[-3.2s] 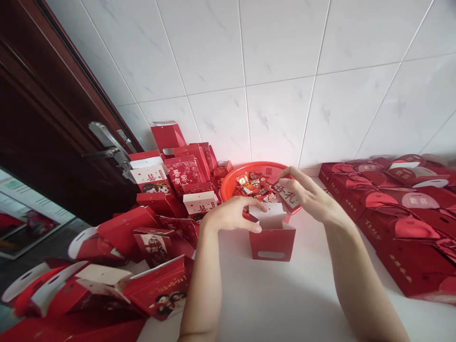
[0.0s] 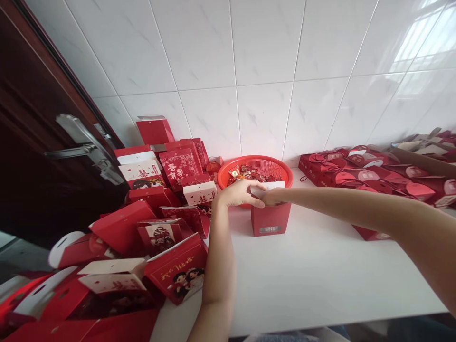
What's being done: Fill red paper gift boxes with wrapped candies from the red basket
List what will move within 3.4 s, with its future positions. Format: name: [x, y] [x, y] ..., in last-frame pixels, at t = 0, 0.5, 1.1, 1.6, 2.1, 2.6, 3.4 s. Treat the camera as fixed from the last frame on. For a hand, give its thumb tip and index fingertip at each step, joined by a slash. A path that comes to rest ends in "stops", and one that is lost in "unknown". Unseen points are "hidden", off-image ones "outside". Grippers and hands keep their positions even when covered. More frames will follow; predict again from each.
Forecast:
red gift box with window: [270, 215] [271, 212] [272, 207] [272, 185] [275, 188] [280, 188] [277, 177]
left hand: [265, 208]/[267, 193] [263, 200]/[266, 191] [262, 183]/[268, 183] [263, 164]/[255, 145] [259, 163]/[257, 162] [265, 172]/[263, 169] [264, 155]/[259, 169]

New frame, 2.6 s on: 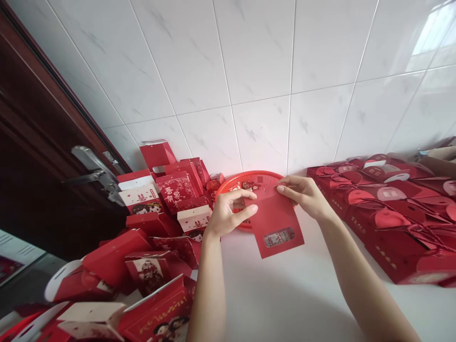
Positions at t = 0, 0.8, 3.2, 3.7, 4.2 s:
red gift box with window: [275, 222] [271, 209] hidden hidden hidden
red gift box with wedding couple picture: [160, 314] [160, 314] [160, 314] [160, 314] [171, 316]
left hand: [257, 203]/[256, 198] [255, 183]/[252, 197] [304, 225]/[311, 225] [260, 253]/[272, 246] [172, 294]/[174, 276]

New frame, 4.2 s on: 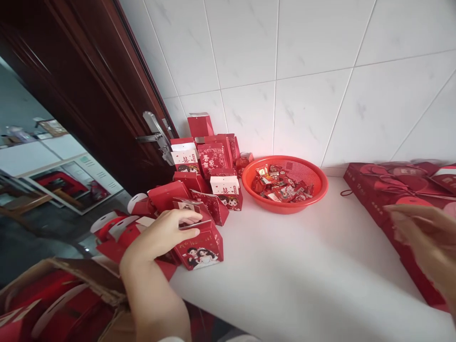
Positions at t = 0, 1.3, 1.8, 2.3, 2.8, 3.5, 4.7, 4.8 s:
red gift box with wedding couple picture: [199, 244] [267, 229] [273, 228] [271, 227] [270, 231] stops
left hand: [203, 228]/[205, 219] [255, 213]/[260, 204] [259, 201]/[263, 206] [260, 209]/[256, 216] [263, 212]/[263, 213] [287, 188]/[281, 188] [287, 195]/[290, 192] [289, 198]/[290, 192]
right hand: [379, 217]/[378, 213] [286, 216]/[274, 212] [286, 198]/[282, 205] [279, 202]/[296, 215] [290, 182]/[295, 196] [297, 193]/[295, 191] [302, 168]/[299, 168] [301, 169]/[299, 167]

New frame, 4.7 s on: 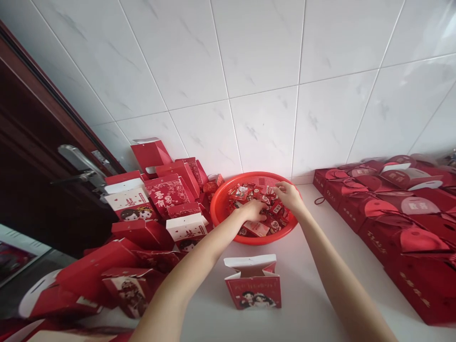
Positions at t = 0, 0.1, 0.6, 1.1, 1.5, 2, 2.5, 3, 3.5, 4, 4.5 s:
handful of wrapped candies: [271, 190] [275, 190] [275, 190] [276, 188] [285, 186] [282, 188] [269, 182] [269, 182] [268, 183] [271, 182] [273, 183]
left hand: [265, 219]/[268, 213] [268, 222]/[269, 213] [270, 226]/[262, 220] [260, 193]/[261, 189] [284, 218]/[289, 207] [278, 208]/[278, 207] [267, 186]/[268, 177] [272, 190]/[271, 179] [272, 194]/[269, 181] [271, 192]/[270, 183] [268, 183]/[264, 183]
right hand: [274, 188]/[272, 187] [274, 189]/[272, 186] [272, 192]/[271, 189] [273, 186]/[273, 185] [282, 177]/[282, 179] [280, 181]/[281, 180] [270, 184]/[273, 184] [271, 185]/[273, 183] [270, 183]/[276, 188] [275, 181]/[277, 183] [272, 184]/[274, 183]

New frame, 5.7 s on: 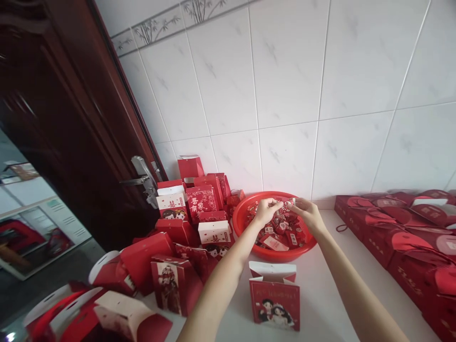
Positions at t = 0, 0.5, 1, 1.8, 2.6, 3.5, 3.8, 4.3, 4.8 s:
handful of wrapped candies: [287, 205] [302, 213] [307, 218] [308, 216] [308, 215] [299, 213] [298, 213] [304, 211] [304, 211]
pale pink and red candy packet: [275, 244] [275, 244] [275, 244] [286, 214] [296, 221] stops
left hand: [287, 201]/[278, 210] [278, 227]/[273, 226] [274, 247]/[274, 227] [271, 210]/[267, 205] [274, 213]/[277, 210] [284, 212]/[286, 206] [284, 216]/[288, 210] [261, 221]/[261, 215] [267, 224]/[264, 213]
right hand: [288, 203]/[288, 202] [300, 204]/[300, 205] [304, 208]/[305, 209] [306, 207]/[308, 208] [307, 208]/[307, 208] [292, 205]/[295, 206] [287, 209]/[291, 208] [299, 206]/[304, 206] [297, 206]/[304, 206]

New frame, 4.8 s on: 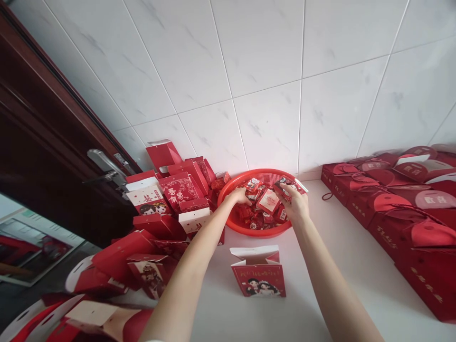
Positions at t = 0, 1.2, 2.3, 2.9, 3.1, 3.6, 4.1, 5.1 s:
handful of wrapped candies: [286, 187] [287, 188] [276, 191] [283, 191] stops
right hand: [279, 183]/[286, 182] [278, 184]/[284, 184] [270, 186]/[275, 184] [278, 183]/[285, 184] stops

